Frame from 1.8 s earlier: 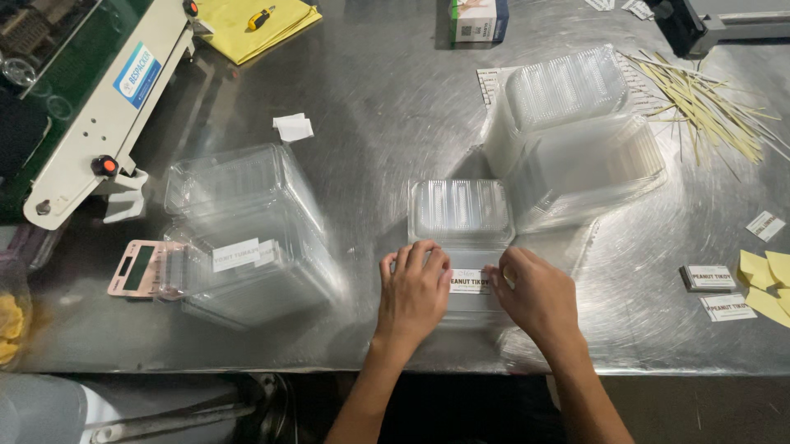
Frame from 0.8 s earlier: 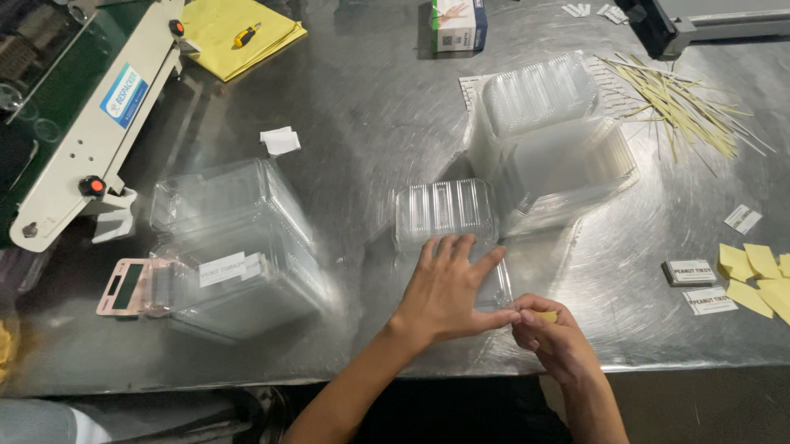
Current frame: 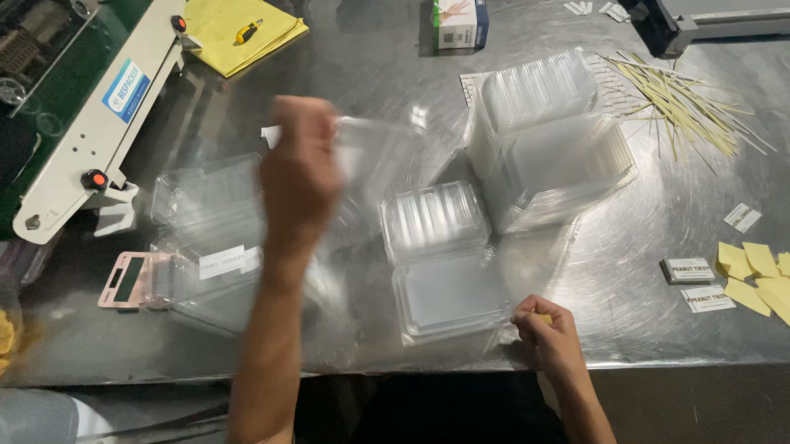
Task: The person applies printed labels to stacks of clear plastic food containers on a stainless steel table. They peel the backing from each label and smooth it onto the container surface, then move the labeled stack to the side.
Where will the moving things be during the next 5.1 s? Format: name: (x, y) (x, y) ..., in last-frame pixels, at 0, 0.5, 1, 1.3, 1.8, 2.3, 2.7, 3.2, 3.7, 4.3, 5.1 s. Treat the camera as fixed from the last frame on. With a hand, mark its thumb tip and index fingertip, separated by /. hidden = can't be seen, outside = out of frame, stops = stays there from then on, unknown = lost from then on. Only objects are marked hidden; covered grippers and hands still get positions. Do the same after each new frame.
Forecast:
clear plastic clamshell container: (360, 160) (215, 230) stops
white Peanut Tikoy label: (346, 163) (219, 263) (227, 264) stops
white Peanut Tikoy label: hidden hidden hidden hidden (679, 264) (675, 259) (691, 257) (520, 332) (519, 342) (509, 327) (470, 324)
bunch of yellow label backings: (542, 319) (567, 341) hidden hidden hidden (725, 272) (753, 291) (573, 346) (565, 354) (555, 338) (493, 347)
left hand: (325, 125)/(325, 131) (110, 307)/(115, 310) (125, 286)/(96, 282) (171, 277)/(151, 260) (290, 303)/(272, 266) (458, 321)/(456, 295) (489, 320)/(486, 293) (533, 336)/(532, 323) (528, 348)/(528, 335) (513, 344)/(527, 332) (473, 348)/(471, 336)
right hand: (517, 316)/(517, 325) (541, 327)/(538, 334) (591, 331)/(583, 330) (736, 295)/(735, 289) (675, 264)/(707, 261) (700, 260)/(709, 260) (711, 273)/(707, 272) (539, 344)/(537, 343) (542, 355)/(544, 348) (527, 344)/(527, 343) (516, 330)/(506, 329)

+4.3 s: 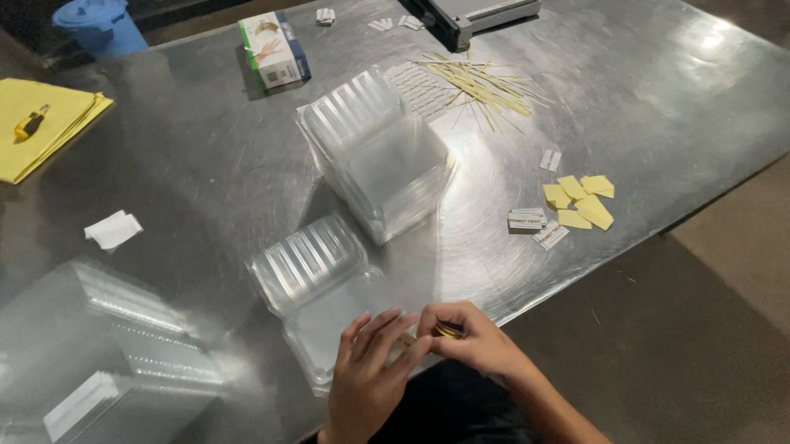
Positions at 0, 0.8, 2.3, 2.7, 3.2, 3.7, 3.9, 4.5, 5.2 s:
clear plastic clamshell container: (326, 296) (326, 296) (326, 296) (326, 296) (278, 283) outside (35, 379) stops
white Peanut Tikoy label: (410, 337) (370, 354) (337, 330) (319, 339) (185, 382) (9, 440) (59, 411) stops
white Peanut Tikoy label: hidden hidden hidden hidden hidden (526, 218) (525, 216) (391, 362) (387, 370)
bunch of yellow label backings: (449, 329) (398, 366) hidden (414, 307) (421, 318) (427, 328) (429, 333) (439, 349) (422, 362)
left hand: (416, 353)/(422, 338) (376, 379)/(368, 371) (329, 342)/(312, 344) (410, 353)/(368, 294) (305, 244)/(294, 236) outside outside (403, 368)/(394, 342) (392, 368)/(386, 358)
right hand: (429, 346)/(429, 345) (411, 341)/(403, 343) (345, 314)/(365, 304) (393, 309)/(394, 307) (406, 328)/(397, 307) (528, 223)/(548, 217) (528, 223)/(547, 215) (415, 363)/(412, 353) (405, 370)/(405, 359)

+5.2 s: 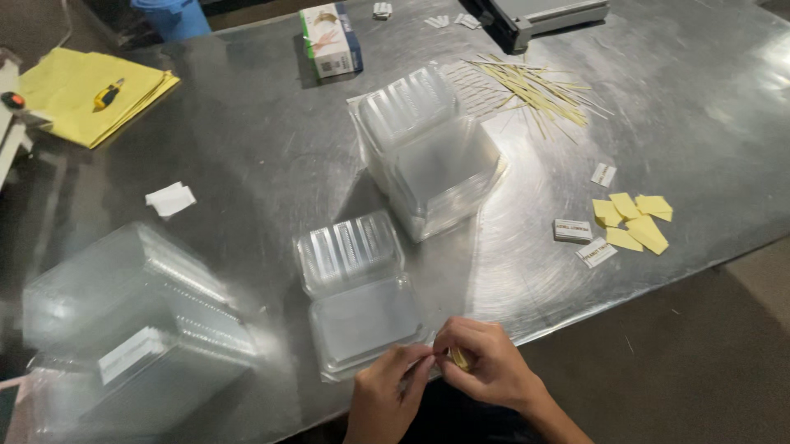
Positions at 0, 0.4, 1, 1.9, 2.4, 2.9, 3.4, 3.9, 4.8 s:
clear plastic clamshell container: (359, 290) (359, 290) (359, 290) (359, 290) (359, 290) (359, 290) (359, 290) (359, 290) (106, 318)
white Peanut Tikoy label: (423, 360) (407, 365) (399, 348) (384, 355) (363, 319) (362, 322) (363, 316) (365, 310) (121, 350)
bunch of yellow label backings: (459, 358) (436, 357) (433, 344) (414, 329) (403, 301) (426, 306) (447, 310) (466, 315) (508, 317)
left hand: (428, 359)/(423, 349) (413, 361)/(409, 351) (402, 361)/(406, 349) (382, 344)/(380, 329) (349, 326)/(341, 336) (351, 327)/(338, 318) (442, 344)/(417, 286) (446, 329)/(434, 313) outside
right hand: (441, 363)/(442, 352) (424, 363)/(426, 351) (419, 358)/(418, 355) (395, 342)/(397, 327) (377, 301)/(391, 301) (378, 304)/(398, 298) (448, 315)/(441, 322) (450, 317)/(439, 320) (483, 313)/(487, 325)

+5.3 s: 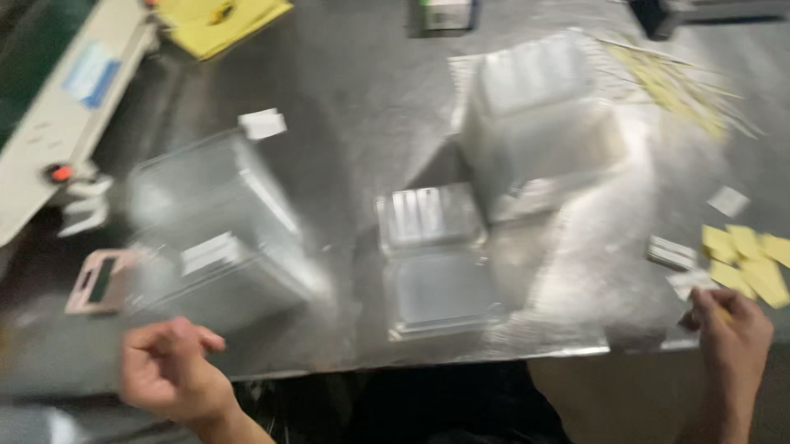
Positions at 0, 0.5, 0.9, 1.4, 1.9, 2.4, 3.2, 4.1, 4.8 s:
white Peanut Tikoy label: hidden (676, 241) (679, 241) (554, 313) (524, 326) (507, 306) (473, 261) (477, 266) (469, 294)
bunch of yellow label backings: hidden hidden hidden (600, 326) (575, 336) hidden hidden (511, 259) (508, 275)
left hand: (186, 316)/(192, 329) (418, 313)/(411, 321) (419, 314)/(415, 323) (558, 339)/(553, 304) (533, 330)/(529, 319) (512, 308)/(508, 299) (480, 260)/(483, 248) (478, 276)/(489, 267) (473, 297)/(480, 292)
right hand: (698, 293)/(695, 304) (683, 244)/(709, 243) (690, 244)/(708, 242) (572, 326)/(570, 317) (542, 337)/(542, 328) (519, 307)/(526, 299) (487, 263)/(504, 256) (491, 275)/(490, 274) (487, 292)/(490, 292)

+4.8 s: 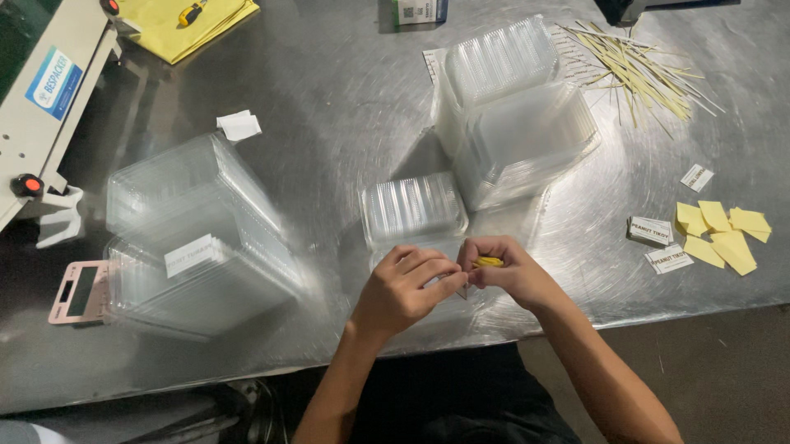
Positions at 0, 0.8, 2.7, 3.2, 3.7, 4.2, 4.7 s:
clear plastic clamshell container: (418, 244) (418, 244) (285, 136) (155, 225) (165, 222) stops
white Peanut Tikoy label: (452, 281) (432, 263) (245, 126) (151, 264) (179, 252) stops
white Peanut Tikoy label: hidden hidden (642, 223) (637, 231) (580, 255) (504, 289) (472, 293)
bunch of yellow label backings: (489, 261) (482, 254) hidden hidden hidden (554, 303) (564, 291)
left hand: (456, 282)/(462, 277) (413, 266)/(403, 274) (269, 145)/(262, 135) (39, 321)/(33, 329) (159, 298)/(152, 303) (494, 326)/(486, 277) (469, 302)/(471, 287)
right hand: (469, 279)/(472, 279) (449, 250)/(453, 256) (635, 239)/(632, 235) (635, 236)/(655, 235) unknown

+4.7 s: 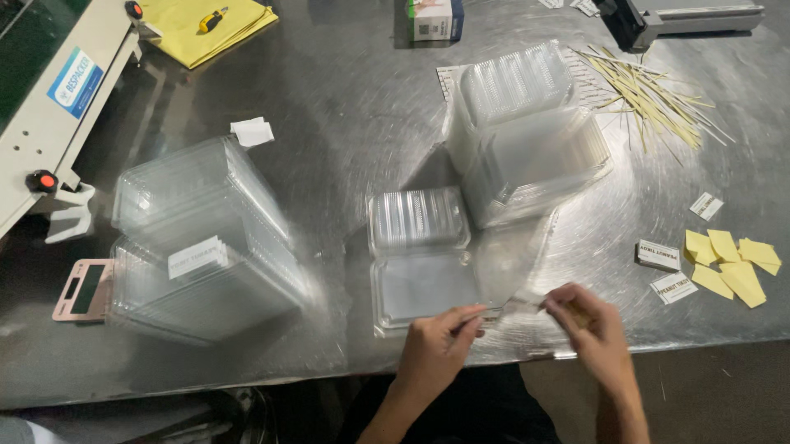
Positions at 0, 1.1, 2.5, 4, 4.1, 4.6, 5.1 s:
white Peanut Tikoy label: (484, 313) (467, 342) (458, 334) (427, 284) (428, 284) (429, 287) (324, 250)
white Peanut Tikoy label: (528, 300) (544, 285) stops
bunch of yellow label backings: (578, 316) (516, 338) (488, 341) hidden hidden hidden hidden
left hand: (481, 323)/(484, 307) (476, 349)/(470, 338) (462, 349)/(464, 337) (415, 290)/(406, 299) (414, 290)/(406, 301) (411, 286)/(407, 274) (491, 320)/(475, 258)
right hand: (551, 307)/(545, 301) (490, 348)/(489, 349) (476, 349)/(473, 345) (442, 272)/(457, 273) (440, 272)/(455, 274) (439, 280)/(465, 276) (510, 298)/(501, 299)

